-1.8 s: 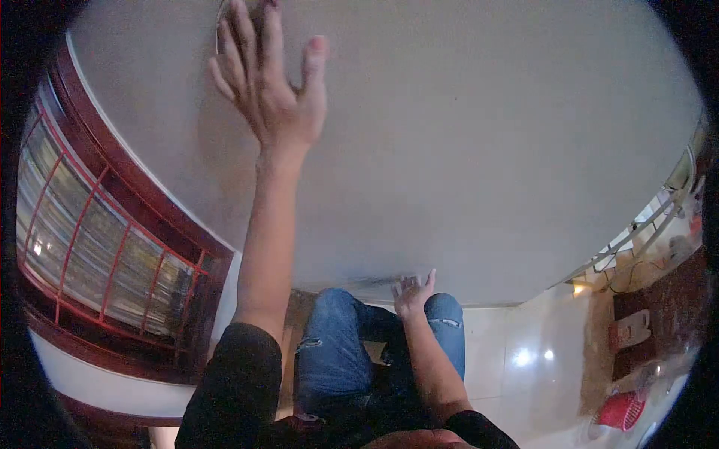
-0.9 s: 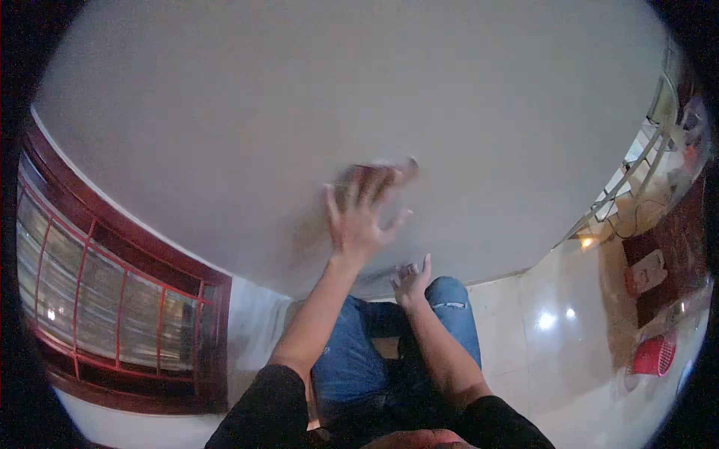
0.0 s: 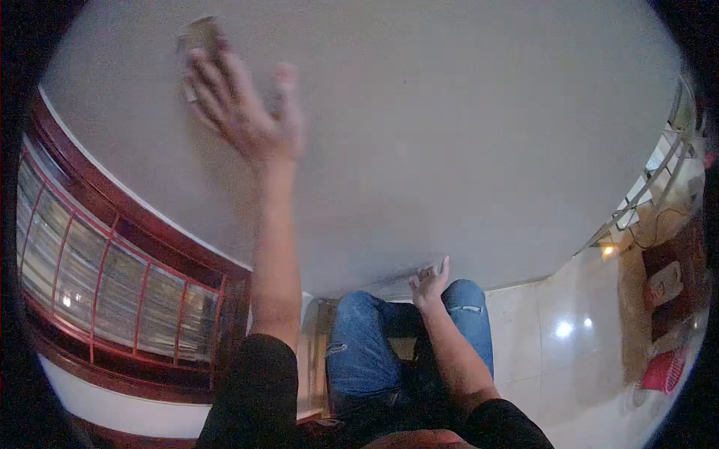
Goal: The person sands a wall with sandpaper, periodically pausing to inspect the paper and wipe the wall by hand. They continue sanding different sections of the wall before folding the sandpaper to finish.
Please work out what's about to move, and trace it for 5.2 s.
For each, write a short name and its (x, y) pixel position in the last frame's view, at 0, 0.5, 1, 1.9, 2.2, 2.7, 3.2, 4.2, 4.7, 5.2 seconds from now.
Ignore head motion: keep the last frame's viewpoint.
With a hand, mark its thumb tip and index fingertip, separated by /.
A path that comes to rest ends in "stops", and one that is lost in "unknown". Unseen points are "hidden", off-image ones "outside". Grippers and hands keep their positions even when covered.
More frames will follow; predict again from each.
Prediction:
folded brown sandpaper: (206, 54) (203, 62) (373, 153) (310, 109) (368, 179) (406, 203) (368, 144) (401, 278) (403, 280) (396, 54)
left hand: (303, 80)/(231, 47) (289, 73)/(224, 47) (410, 197)/(382, 146) (382, 145)/(326, 103) (411, 209)/(373, 170) (437, 240)/(410, 198) (406, 179)/(383, 145) (391, 280)/(394, 281) (390, 278)/(391, 274) (391, 280)/(361, 257)
right hand: (448, 256)/(429, 262) (452, 259)/(429, 265) (457, 261)/(430, 264) (450, 260)/(430, 267) (455, 259)/(429, 266) (452, 257)/(426, 262) (451, 257)/(432, 266) (415, 262)/(398, 261) (402, 269)/(403, 271) (379, 56)/(385, 32)

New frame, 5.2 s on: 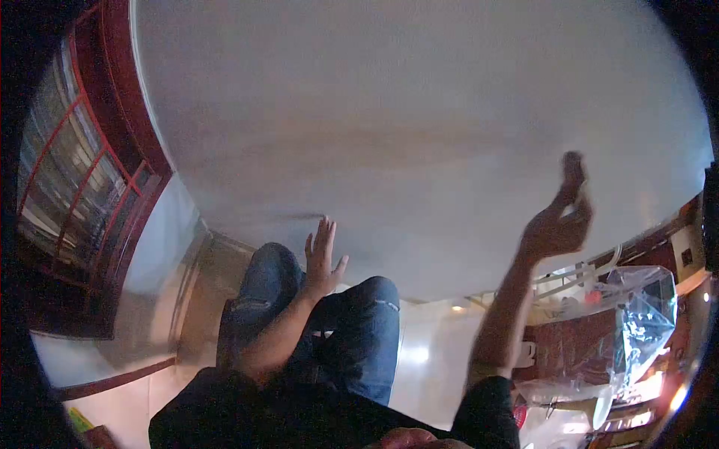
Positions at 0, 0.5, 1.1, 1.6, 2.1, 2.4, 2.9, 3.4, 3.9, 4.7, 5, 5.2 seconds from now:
folded brown sandpaper: (574, 177) (504, 106) (626, 65) (506, 87) (511, 86) (513, 85) (517, 84) (618, 86) (478, 135) (615, 139) (553, 142) (473, 157)
right hand: (570, 170)/(577, 160) (469, 142)/(481, 91) (545, 53)/(599, 31) (454, 133)/(460, 86) unknown

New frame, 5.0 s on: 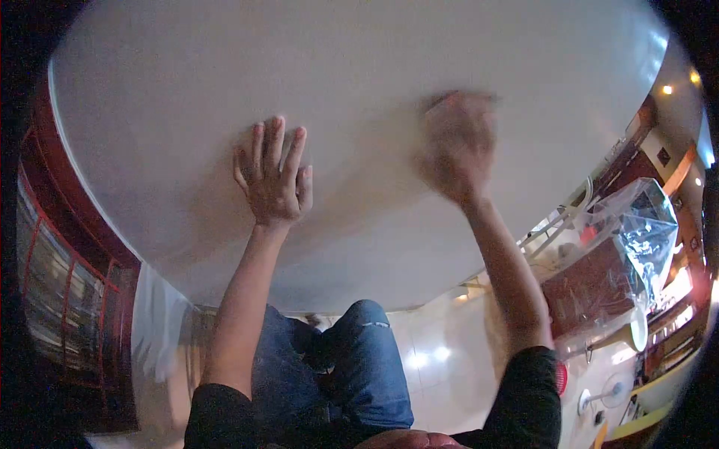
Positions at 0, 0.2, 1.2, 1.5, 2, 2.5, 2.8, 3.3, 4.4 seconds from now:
folded brown sandpaper: (461, 110) (384, 159) (570, 42) (376, 141) (337, 288) (324, 288) (326, 287) (327, 286) (336, 287)
left hand: (303, 164)/(297, 128) (307, 162)/(301, 125) (307, 220)/(295, 191) (307, 276)/(300, 248) (321, 299)/(326, 294) (328, 301)/(320, 299) (322, 299)/(315, 297) (321, 298)/(318, 295) (331, 111)/(320, 73)
right hand: (423, 161)/(440, 117) (381, 200)/(381, 138) (482, 4)/outside (370, 196)/(351, 184) (346, 267)/(341, 270) (331, 286)/(324, 281) (333, 283)/(327, 279) unknown

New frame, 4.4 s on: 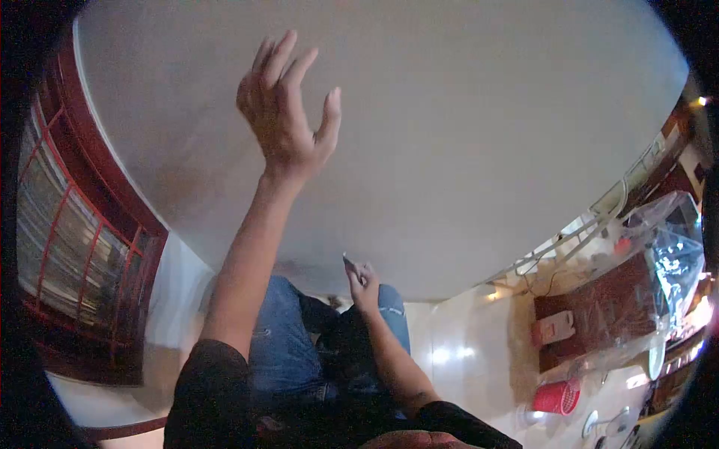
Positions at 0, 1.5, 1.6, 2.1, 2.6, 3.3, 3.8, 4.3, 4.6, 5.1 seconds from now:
folded brown sandpaper: (353, 269) (403, 104) (425, 93) (507, 46) (549, 32) (510, 55) (542, 104) (419, 154) (468, 111) (421, 141)
left hand: (332, 86)/(316, 49) (340, 96)/(321, 47) (335, 96)/(320, 47) (332, 92)/(321, 43) (323, 88)/(323, 48) (321, 87)/(322, 47) (322, 90)/(321, 50) (323, 88)/(324, 47) (326, 88)/(326, 48) (342, 93)/(336, 48)
right hand: (350, 272)/(348, 264) (379, 135)/(404, 82) (389, 142)/(404, 91) (444, 81)/(489, 34) (466, 49)/(516, 8) (448, 100)/(478, 49) (469, 125)/(506, 89) (408, 182)/(429, 137) (412, 148)/(443, 102) (388, 191)/(389, 145)

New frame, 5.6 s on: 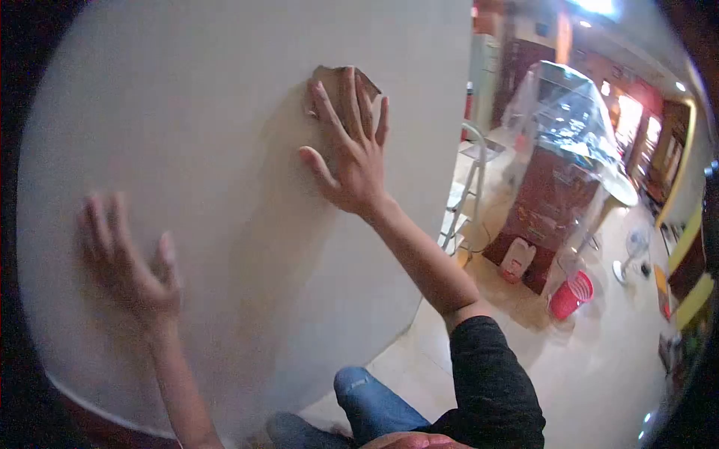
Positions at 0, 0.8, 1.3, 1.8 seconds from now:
folded brown sandpaper: (344, 92) (315, 131) (367, 102) (440, 21)
left hand: (162, 233)/(119, 190) (96, 138)/(73, 102) (164, 97)/(159, 90) (300, 69)/(252, 46)
right hand: (300, 149)/(319, 88) (245, 183)/(290, 119) (315, 141)/(357, 94) (413, 38)/(431, 16)

